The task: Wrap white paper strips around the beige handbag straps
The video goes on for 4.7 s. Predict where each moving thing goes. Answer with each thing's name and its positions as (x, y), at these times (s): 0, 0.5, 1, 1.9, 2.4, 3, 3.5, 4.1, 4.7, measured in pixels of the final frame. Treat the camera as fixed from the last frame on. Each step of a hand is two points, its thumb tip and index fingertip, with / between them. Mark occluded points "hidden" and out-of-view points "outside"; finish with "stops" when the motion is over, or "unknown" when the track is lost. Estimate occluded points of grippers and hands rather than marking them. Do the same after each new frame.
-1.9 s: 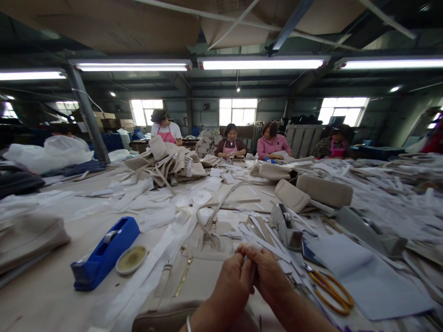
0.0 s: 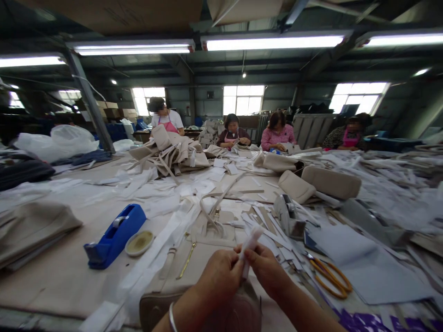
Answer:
beige handbag: (201, 281) (209, 262) (209, 262) (201, 285) (201, 282) (202, 283) (203, 282) (193, 291) (207, 274)
white paper strip: (249, 247) (245, 245) (247, 248) (251, 252) (250, 253) (244, 248) (242, 247) (240, 249) (239, 251)
left hand: (245, 259)/(241, 280) (234, 258)/(234, 270) (234, 260)/(235, 270) (239, 267)/(241, 259) (239, 262)/(243, 265) (243, 261)/(248, 266) (247, 254)/(244, 265) (235, 258)/(236, 272) (177, 269)/(175, 278)

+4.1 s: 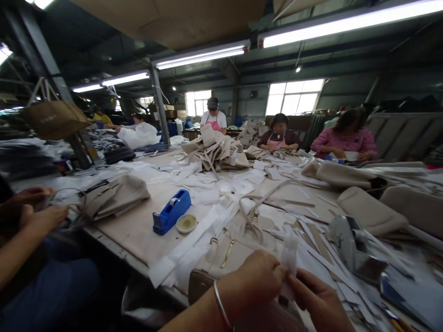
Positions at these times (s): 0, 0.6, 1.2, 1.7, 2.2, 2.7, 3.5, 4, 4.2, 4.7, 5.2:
beige handbag: (239, 281) (248, 270) (226, 231) (221, 225) (215, 218) (228, 247) (226, 265) (223, 271) (225, 273) (228, 274) (231, 272)
white paper strip: hidden hidden hidden hidden (211, 205) (228, 229) (226, 232) (217, 235) (217, 237) (223, 235) (224, 235)
left hand: (287, 267)/(287, 283) (223, 255)/(220, 262) (209, 215)/(220, 227) unknown
right hand: (288, 273)/(285, 275) (296, 258)/(300, 250) (210, 205)/(214, 209) (202, 198)/(203, 197) (214, 201)/(211, 200) (228, 226)/(220, 218) (229, 231)/(223, 225) (211, 228)/(212, 231) (213, 226)/(216, 235) (221, 221)/(225, 234) (223, 224)/(229, 238)

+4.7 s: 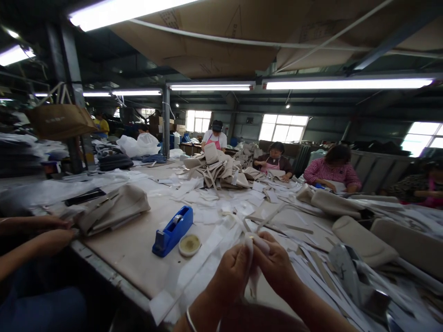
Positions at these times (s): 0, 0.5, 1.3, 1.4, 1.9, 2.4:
left hand: (251, 245)/(262, 254) (254, 250)/(258, 262) (255, 253)/(260, 265) (255, 252)/(258, 264) (253, 249)/(256, 262) (256, 259)/(258, 275)
right hand: (250, 243)/(252, 258) (252, 247)/(256, 263) (250, 242)/(254, 255) (249, 242)/(253, 255) (261, 259)/(249, 252) (255, 261)/(251, 243)

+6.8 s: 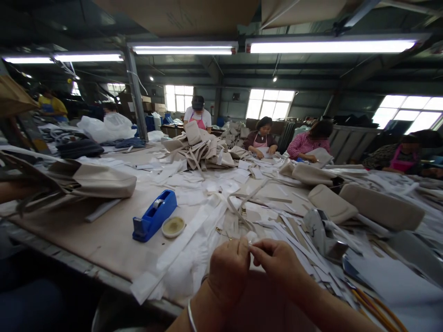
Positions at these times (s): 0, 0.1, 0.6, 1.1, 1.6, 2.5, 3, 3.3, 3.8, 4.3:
beige handbag: (255, 281) (255, 282) (250, 281) (257, 286) (256, 286) (249, 283) (250, 289) (245, 287) (240, 283) (241, 283)
white paper strip: (249, 241) (250, 241) (242, 235) (248, 241) (249, 240) (235, 239) (239, 244) (239, 243) (237, 238) (239, 238)
left hand: (245, 249)/(248, 239) (246, 250)/(248, 242) (238, 240)/(239, 234) (246, 251)/(249, 237) (245, 248)/(246, 251) (235, 237)/(240, 247) (231, 247)/(238, 259) (232, 254)/(234, 265) (229, 262)/(238, 257) (231, 240)/(237, 259)
right hand: (250, 246)/(253, 261) (252, 247)/(251, 255) (254, 238)/(253, 226) (250, 242)/(250, 230) (253, 246)/(250, 233) (240, 235)/(242, 244) (244, 234)/(243, 234) (246, 235)/(241, 228) (229, 243)/(232, 247) (230, 249)/(231, 249)

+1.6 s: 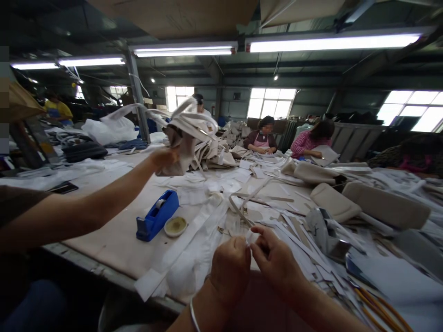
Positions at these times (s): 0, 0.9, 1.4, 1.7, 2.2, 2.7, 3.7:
beige handbag: (256, 284) (249, 280) (250, 286) (245, 284) (241, 281) stops
white paper strip: (250, 239) (235, 237) (240, 242) (239, 242) (237, 237) (239, 237) (235, 234)
left hand: (246, 246)/(247, 249) (236, 236)/(241, 245) (231, 245)/(238, 258) (233, 253)/(235, 263) (230, 261)/(239, 255) (232, 238)/(238, 257) (231, 250)/(232, 260)
right hand: (254, 245)/(251, 232) (240, 233)/(242, 243) (244, 233)/(243, 233) (246, 234)/(242, 227) (229, 242)/(232, 246) (231, 247)/(232, 248) (229, 240)/(230, 243)

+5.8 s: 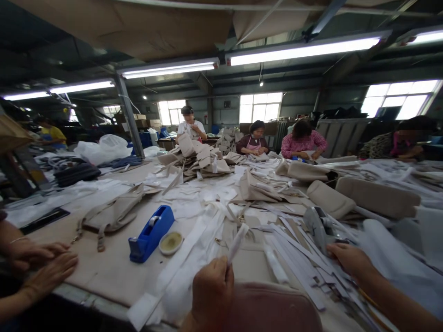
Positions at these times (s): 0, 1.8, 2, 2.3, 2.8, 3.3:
beige handbag: (258, 286) (257, 276) (247, 289) (244, 291) (259, 281) (257, 292)
white paper strip: (236, 245) (225, 237) (229, 238) (225, 241) (222, 240) (210, 255)
right hand: (326, 244)/(329, 254) (231, 256)/(229, 259) (230, 255)/(232, 258) (227, 254)/(233, 258) (224, 261)/(222, 263) (298, 263)/(294, 269)

